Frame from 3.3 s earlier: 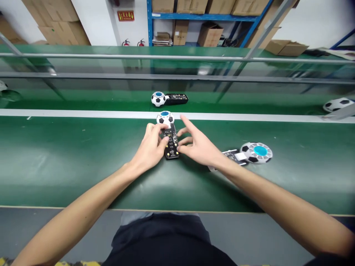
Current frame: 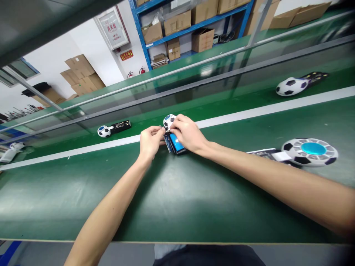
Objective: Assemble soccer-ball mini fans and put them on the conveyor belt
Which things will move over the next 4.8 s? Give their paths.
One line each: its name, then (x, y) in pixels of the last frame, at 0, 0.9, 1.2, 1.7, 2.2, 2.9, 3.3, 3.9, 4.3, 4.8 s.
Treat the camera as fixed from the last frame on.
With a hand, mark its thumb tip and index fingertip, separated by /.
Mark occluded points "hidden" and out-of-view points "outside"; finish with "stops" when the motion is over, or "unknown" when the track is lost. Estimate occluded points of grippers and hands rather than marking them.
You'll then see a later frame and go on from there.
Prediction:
soccer-ball mini fan with black handle: (174, 134) (152, 111) stops
soccer-ball mini fan with black handle: (113, 129) (133, 129) (192, 163) (188, 150) (191, 135) (180, 146) (180, 149) (183, 152) stops
left hand: (165, 128)/(165, 129) (135, 133)/(146, 131) (196, 178)/(211, 178) (188, 147)/(190, 147) (187, 149)/(187, 135) (180, 142)/(181, 141) (178, 143)/(177, 145) (177, 148)/(177, 154) (179, 149)/(180, 136) (177, 147)/(185, 137)
right hand: (172, 128)/(170, 132) (199, 126)/(195, 125) (178, 141)/(177, 138) (181, 124)/(179, 118) (190, 107)/(182, 105) (181, 139)/(173, 137) (179, 138)/(179, 141) (179, 138)/(183, 140) (181, 143)/(184, 142) (188, 146)/(181, 147)

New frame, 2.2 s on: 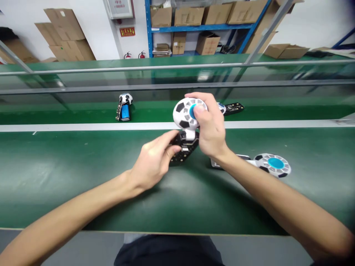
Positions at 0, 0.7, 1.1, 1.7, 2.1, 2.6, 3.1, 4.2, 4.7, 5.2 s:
soccer-ball mini fan with black handle: (187, 133) (171, 142) (171, 145) (174, 148) (171, 148) (171, 148) (169, 146) (164, 143) (162, 142) (159, 137)
left hand: (178, 146)/(180, 133) (170, 138)/(171, 137) (168, 139)/(167, 140) (167, 143)/(165, 150) (168, 144)/(172, 132) (166, 142)/(176, 134) (168, 147)/(169, 142) (161, 140)/(162, 137) (161, 141)/(160, 137) (158, 138)/(157, 133)
right hand: (190, 105)/(182, 101) (172, 135)/(165, 132) (170, 134)/(169, 137) (170, 133)/(173, 137) (171, 139)/(174, 139) (177, 143)/(170, 143) (172, 154)/(166, 151) (171, 152)/(164, 142) (172, 147)/(167, 140) (169, 146)/(167, 135)

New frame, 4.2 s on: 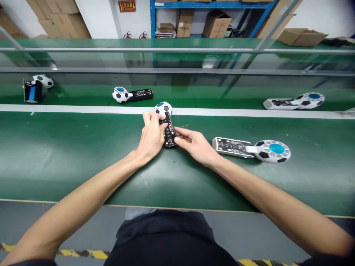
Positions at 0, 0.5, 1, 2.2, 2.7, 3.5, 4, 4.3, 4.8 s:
soccer-ball mini fan with black handle: (168, 125) (166, 124) (164, 118) (169, 119) (170, 118) (161, 131) (160, 122) (159, 123) (155, 140)
soccer-ball mini fan with black handle: (132, 95) (132, 95) (132, 95) (132, 95) (60, 88) (185, 80) (180, 83) (187, 82) (244, 107)
soccer-ball mini fan with white handle: (295, 102) (295, 102) (295, 102) (295, 102) (295, 102) (295, 102) (227, 86) (219, 88) (270, 128)
left hand: (164, 123)/(165, 120) (164, 124)/(163, 120) (161, 121)/(160, 116) (175, 138)/(167, 104) (90, 89)/(93, 76) (178, 98)/(188, 96) (188, 101)/(177, 98) (194, 100)/(181, 98) (243, 133)/(238, 119)
right hand: (174, 134)/(167, 126) (175, 130)/(170, 123) (172, 129)/(170, 119) (168, 110)/(174, 111) (170, 115)/(171, 109) (157, 128)/(157, 120) (150, 130)/(152, 122) (150, 127)/(152, 121) (151, 129)/(149, 122)

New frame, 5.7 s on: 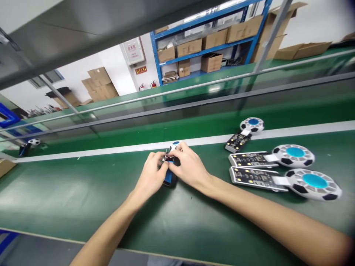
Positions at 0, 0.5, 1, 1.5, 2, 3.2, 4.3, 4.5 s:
soccer-ball mini fan with black handle: (172, 164) (173, 168) (172, 165) (170, 163) (171, 129) (125, 141) stops
soccer-ball mini fan with black handle: (245, 134) (245, 134) (245, 134) (245, 134) (245, 134) (185, 160) (183, 176) (185, 176)
left hand: (165, 161)/(168, 156) (164, 167)/(166, 159) (165, 158)/(165, 160) (164, 154)/(162, 155) (166, 122)/(165, 124) (189, 168)/(190, 154) (180, 174)/(181, 166) (181, 172)/(185, 169)
right hand: (171, 162)/(168, 158) (169, 163)/(167, 162) (169, 162)/(167, 163) (171, 159)/(167, 157) (173, 126)/(176, 121) (172, 144)/(181, 141) (180, 165)/(178, 163) (178, 164)/(180, 166)

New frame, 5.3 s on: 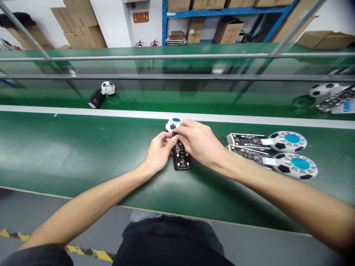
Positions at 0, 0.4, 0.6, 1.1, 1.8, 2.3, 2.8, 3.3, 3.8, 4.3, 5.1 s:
soccer-ball mini fan with black handle: (179, 144) (182, 148) (182, 149) (184, 150) (182, 147) (177, 144) (176, 143) (177, 141) (176, 142) (178, 143) (175, 141)
left hand: (177, 137)/(177, 138) (179, 140)/(180, 142) (176, 142)/(179, 143) (182, 143)/(183, 146) (179, 140)/(178, 142) (172, 140)/(179, 127) (171, 139)/(182, 132) (171, 137)/(180, 129) (170, 137)/(178, 128) (171, 141)/(179, 138) (168, 138)/(173, 136)
right hand: (180, 134)/(174, 137) (182, 138)/(178, 138) (174, 132)/(177, 135) (167, 126)/(176, 138) (170, 117)/(178, 134) (183, 145)/(175, 143) (185, 140)/(175, 139) (177, 146)/(176, 137) (177, 145)/(174, 138) (180, 141)/(173, 138) (188, 147)/(176, 145)

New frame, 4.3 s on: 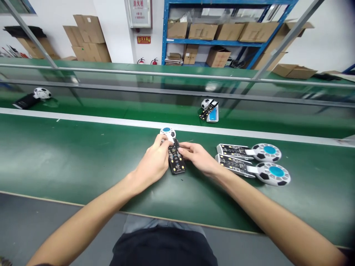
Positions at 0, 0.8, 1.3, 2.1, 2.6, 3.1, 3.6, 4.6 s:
left hand: (167, 148)/(175, 146) (165, 145)/(169, 144) (163, 145)/(167, 143) (170, 143)/(171, 138) (176, 148)/(173, 135) (162, 146)/(166, 142) (166, 145)/(167, 141) (166, 137)/(165, 135)
right hand: (176, 149)/(170, 146) (183, 155)/(172, 152) (180, 154)/(172, 149) (174, 140)/(172, 138) (171, 134)/(171, 135) (167, 145)/(166, 145) (168, 147)/(168, 148) (171, 144)/(168, 141)

